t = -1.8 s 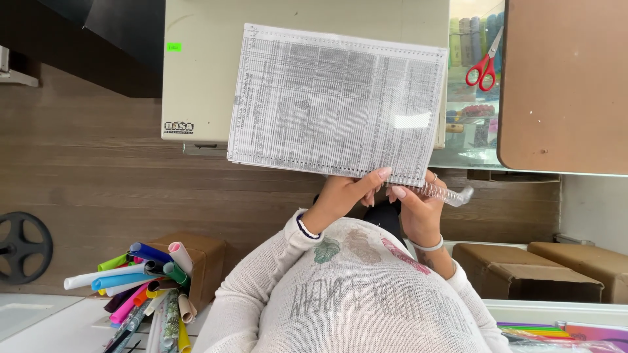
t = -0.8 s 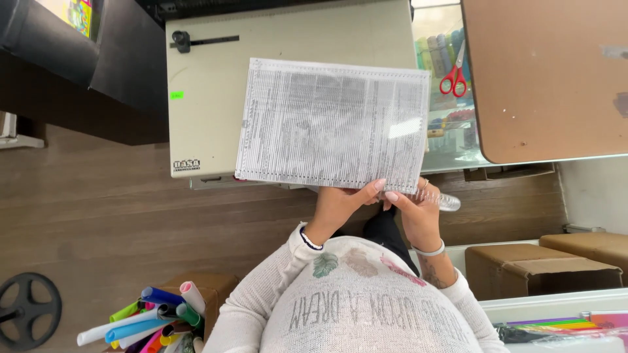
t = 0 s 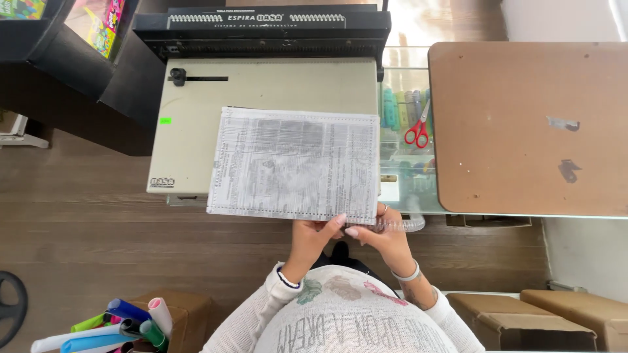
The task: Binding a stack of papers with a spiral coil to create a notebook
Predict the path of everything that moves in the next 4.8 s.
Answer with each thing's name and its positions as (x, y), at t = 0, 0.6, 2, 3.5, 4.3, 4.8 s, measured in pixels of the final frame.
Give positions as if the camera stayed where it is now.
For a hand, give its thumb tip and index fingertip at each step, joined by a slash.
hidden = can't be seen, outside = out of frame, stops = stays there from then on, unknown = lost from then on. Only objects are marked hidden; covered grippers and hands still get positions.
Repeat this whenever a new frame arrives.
left hand: (343, 218)/(339, 220) (362, 223)/(348, 214) (352, 215)/(349, 213) (357, 221)/(352, 228) (341, 207)/(350, 232) (357, 215)/(348, 220)
right hand: (344, 231)/(358, 224) (355, 207)/(362, 229) (354, 220)/(361, 225) (369, 209)/(372, 227) (372, 215)/(373, 209) (371, 209)/(380, 236)

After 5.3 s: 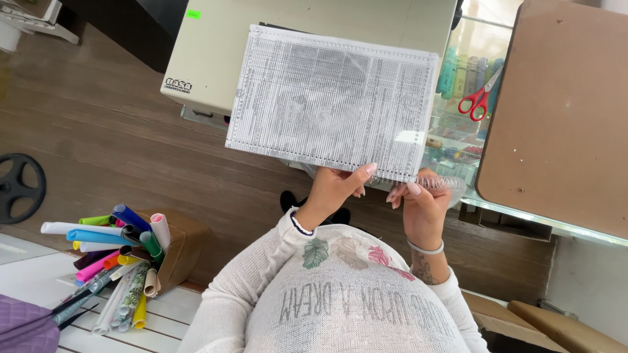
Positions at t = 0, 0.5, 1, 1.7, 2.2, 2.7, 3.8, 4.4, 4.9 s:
clear plastic spiral coil: (432, 182) (434, 184) (434, 188) (435, 193) (436, 200) (438, 193) (428, 188) (429, 177) (431, 172)
left hand: (373, 168)/(365, 185) (371, 163)/(361, 191) (367, 158)/(363, 193) (373, 169)/(368, 183) (378, 170)/(372, 184) (378, 172)/(371, 186) (360, 157)/(367, 190) (388, 183)/(379, 181) (365, 161)/(376, 180)
right hand: (413, 187)/(409, 184) (411, 172)/(403, 195) (398, 176)/(392, 183) (394, 183)/(397, 176) (406, 175)/(406, 172) (421, 187)/(414, 181) (381, 175)/(384, 179) (392, 168)/(380, 188) (418, 185)/(411, 178)

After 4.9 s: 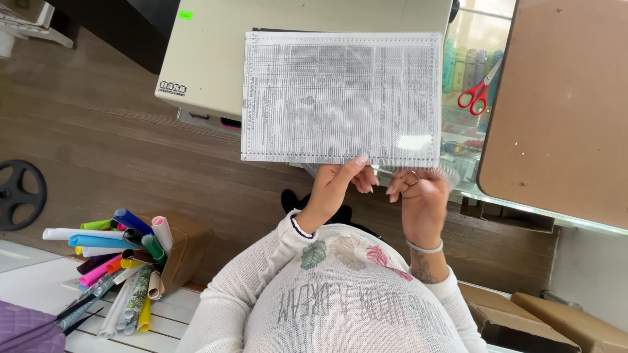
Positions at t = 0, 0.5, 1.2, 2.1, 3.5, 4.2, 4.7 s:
clear plastic spiral coil: (432, 168) (456, 200) (452, 202) (443, 206) (423, 195) (425, 189) (424, 188)
left hand: (365, 159)/(377, 178) (405, 193)/(397, 200) (392, 172)/(387, 191) (377, 178)/(374, 187) (372, 166)/(361, 194) (374, 172)/(370, 168) (370, 166)/(364, 177)
right hand: (420, 181)/(412, 174) (424, 198)/(436, 188) (405, 195)/(426, 178) (418, 187)/(426, 188) (369, 185)/(376, 179) (378, 177)/(377, 173) (372, 173)/(374, 176)

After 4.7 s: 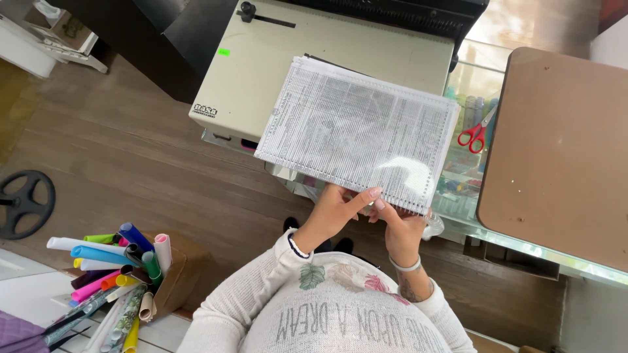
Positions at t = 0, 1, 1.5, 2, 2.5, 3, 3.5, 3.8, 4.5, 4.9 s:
clear plastic spiral coil: (426, 218) (424, 220) (444, 225) (443, 225) (455, 227) (455, 224) (454, 223) (458, 225) (434, 218) (433, 223)
left hand: (375, 193)/(369, 203) (382, 203)/(375, 212) (384, 199)/(380, 202) (388, 203)/(382, 211) (386, 201)/(377, 219) (388, 201)/(380, 216) (393, 200)/(384, 218) (393, 198)/(389, 208) (392, 193)/(391, 212) (391, 195)/(382, 212)
right hand: (377, 201)/(378, 204) (385, 198)/(374, 206) (412, 212)/(410, 214) (416, 211)/(415, 214) (417, 216)/(420, 221) (423, 203)/(423, 221) (426, 205)/(437, 217) (428, 198)/(432, 213) (380, 214)/(397, 189) (372, 200)/(384, 192)

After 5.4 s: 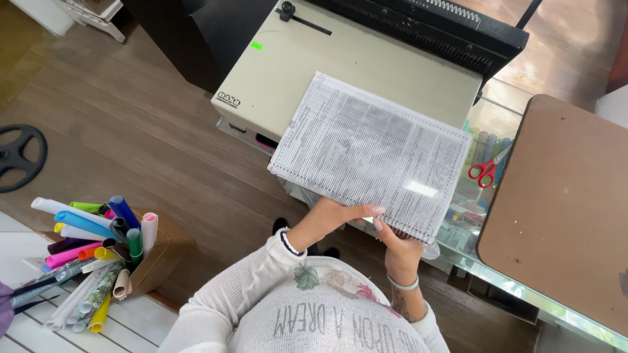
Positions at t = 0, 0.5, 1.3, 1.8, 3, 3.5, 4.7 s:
clear plastic spiral coil: (426, 244) (435, 244) (428, 243) (432, 241) (428, 253) (427, 251) (444, 249)
left hand: (382, 210)/(379, 204) (367, 206)/(370, 204) (379, 231)/(376, 207) (390, 220)/(383, 201) (381, 213)/(379, 223) (375, 209)/(371, 222) (393, 230)/(366, 225)
right hand: (373, 208)/(388, 206) (385, 213)/(396, 213) (383, 209)/(382, 231) (394, 213)/(390, 226) (368, 220)/(381, 218) (386, 217)/(387, 230) (402, 223)/(418, 245)

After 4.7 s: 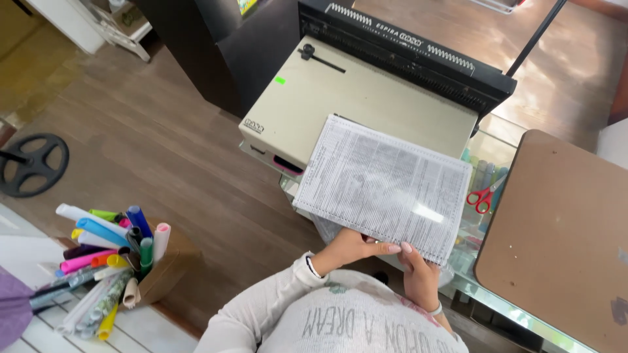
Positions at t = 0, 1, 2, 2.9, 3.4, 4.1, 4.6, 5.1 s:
stack of punched printed papers with clear cover: (384, 187) (371, 173) (371, 174) (360, 173) (363, 175) (365, 173) (364, 172) (360, 170)
clear plastic spiral coil: (444, 271) (415, 262) (413, 261) (415, 255) (441, 262) (442, 265) (439, 266) (437, 259)
left hand: (395, 250)/(371, 245) (371, 236)/(347, 236) (374, 223)/(365, 232) (373, 229)/(367, 224) (375, 229)/(363, 242) stops
right hand: (405, 244)/(419, 265) (395, 225)/(378, 243) (365, 235)/(370, 246) (389, 239)/(378, 251) (407, 245)/(409, 248) (425, 253)/(418, 261) (419, 248)/(422, 255) (412, 240)/(412, 247)

